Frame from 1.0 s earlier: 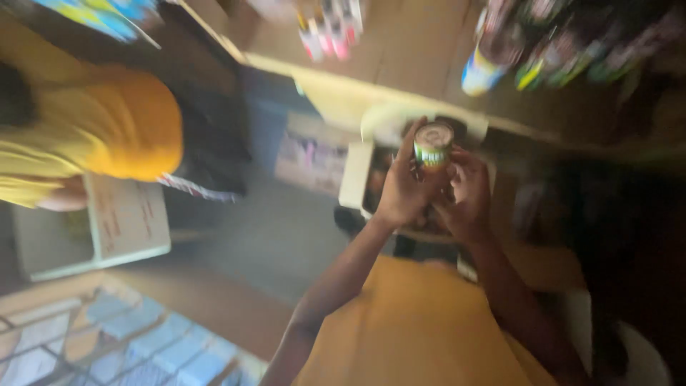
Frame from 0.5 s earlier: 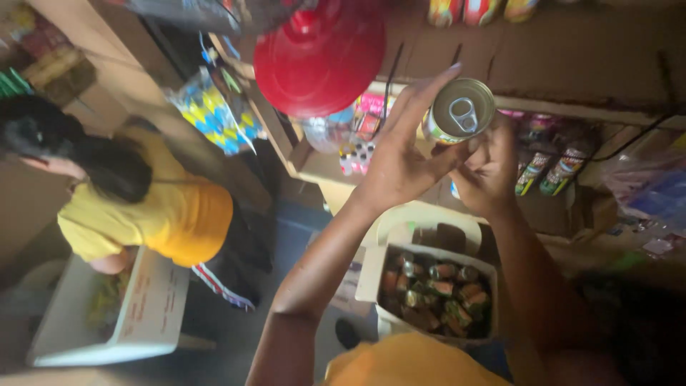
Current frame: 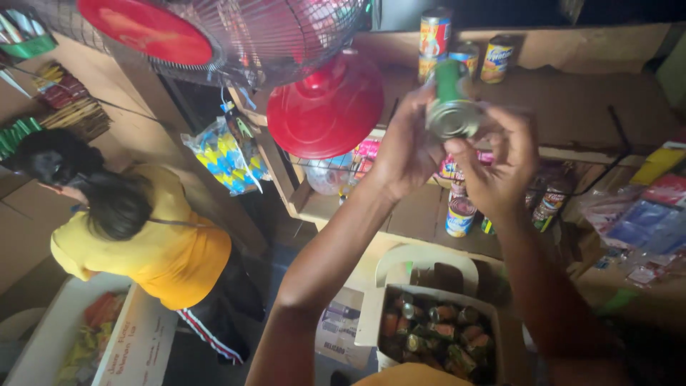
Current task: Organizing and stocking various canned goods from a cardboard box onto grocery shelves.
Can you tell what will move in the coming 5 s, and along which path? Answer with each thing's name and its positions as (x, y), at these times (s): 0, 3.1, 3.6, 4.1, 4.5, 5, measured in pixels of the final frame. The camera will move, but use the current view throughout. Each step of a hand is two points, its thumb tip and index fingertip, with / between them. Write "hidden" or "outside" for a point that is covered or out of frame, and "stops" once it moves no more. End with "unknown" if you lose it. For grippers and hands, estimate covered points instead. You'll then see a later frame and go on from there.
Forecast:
green Fresca tuna can: hidden (446, 329) (446, 329) (449, 341) (440, 307) (436, 184)
left hand: (425, 90)/(458, 90) (437, 222)/(426, 207) (431, 380)/(430, 370) outside (452, 345)/(441, 338) (443, 209)/(429, 170)
right hand: (455, 145)/(490, 111) (445, 220)/(444, 218) outside/(467, 385) outside (442, 370)/(457, 359) (427, 218)/(443, 187)

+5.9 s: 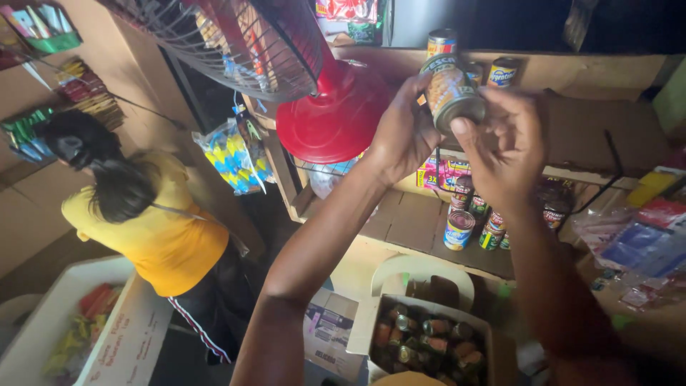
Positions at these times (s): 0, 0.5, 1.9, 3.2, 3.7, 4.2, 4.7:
green Fresca tuna can: (451, 94) (435, 108) (453, 44) hidden hidden hidden hidden
left hand: (425, 75)/(452, 74) (421, 73)/(435, 59) (456, 83)/(430, 53) (441, 111)/(432, 105) (412, 309)/(408, 302) (407, 358)/(401, 335) (409, 356)/(408, 334)
right hand: (460, 121)/(489, 92) (433, 156)/(458, 125) (444, 64)/(474, 36) unknown

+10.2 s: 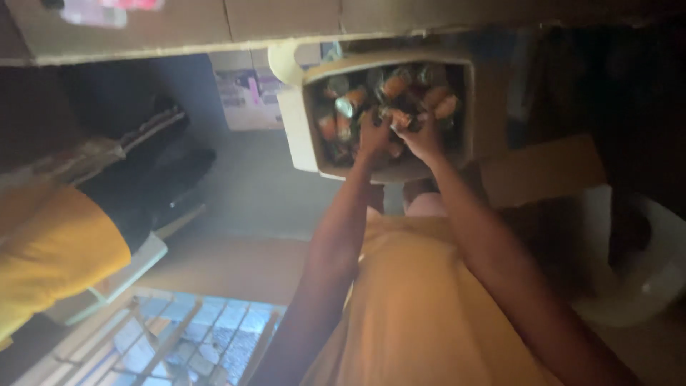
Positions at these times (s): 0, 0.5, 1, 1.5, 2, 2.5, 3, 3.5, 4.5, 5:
green Fresca tuna can: (399, 118) (352, 90) hidden hidden hidden hidden hidden hidden hidden hidden
left hand: (392, 115)/(378, 105) (386, 112)/(324, 58) unknown
right hand: (397, 129)/(411, 112) (367, 130)/(388, 74) unknown

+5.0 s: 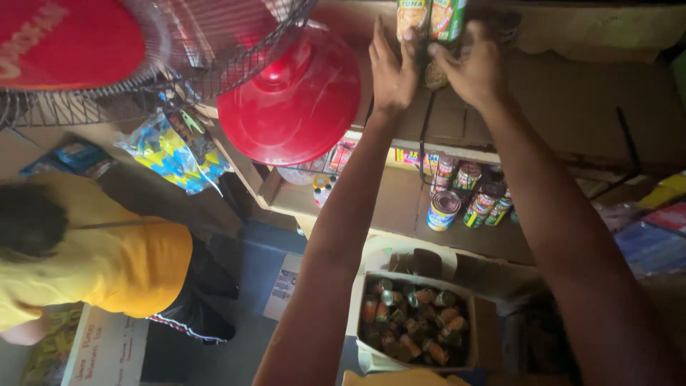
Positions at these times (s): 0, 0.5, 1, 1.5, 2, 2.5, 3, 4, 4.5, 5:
green Fresca tuna can: (447, 18) hidden hidden hidden hidden hidden (454, 31) stops
red and green sardine can: hidden hidden hidden hidden (415, 344) (423, 238) (483, 104) (490, 74) (497, 112) (544, 52)
right hand: (433, 48)/(459, 23) (480, 239)/(474, 235) (441, 366)/(441, 369) (408, 353)/(421, 342) (422, 343)/(421, 346) (424, 261)/(427, 240) (466, 146)/(479, 89) (463, 143)/(493, 103) (486, 136)/(515, 107) (542, 72)/(562, 39)

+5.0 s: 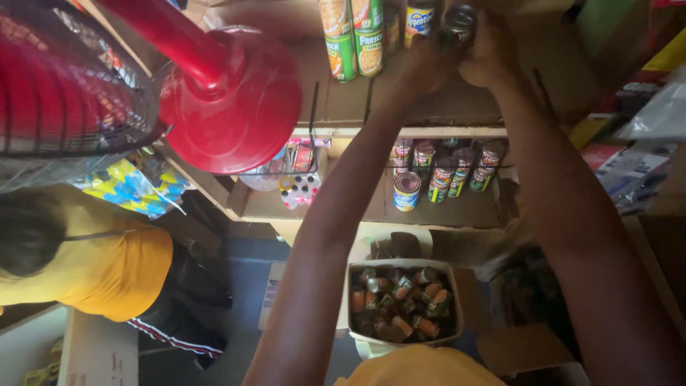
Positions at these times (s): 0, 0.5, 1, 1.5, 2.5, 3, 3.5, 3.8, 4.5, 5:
red and green sardine can: (458, 29) (472, 30) hidden hidden hidden hidden hidden hidden hidden (383, 88)
red and green sardine can: hidden hidden hidden hidden (389, 337) (393, 345) (393, 309) (377, 269) (319, 205) (292, 165)
left hand: (457, 52)/(455, 35) (472, 34)/(461, 20) (467, 57)/(462, 59) (412, 263)/(412, 253) (388, 333)/(383, 339) (384, 342)/(384, 350) (391, 306)/(391, 310) (376, 265)/(373, 258) (327, 230)/(296, 196) (254, 157)/(286, 135)
right hand: (459, 49)/(470, 15) (471, 40)/(477, 24) (482, 60)/(486, 57) (447, 275)/(446, 264) (401, 341)/(401, 342) (391, 340)/(403, 341) (400, 315)/(405, 314) (381, 289)/(390, 274) (327, 232)/(336, 191) (317, 200)/(335, 179)

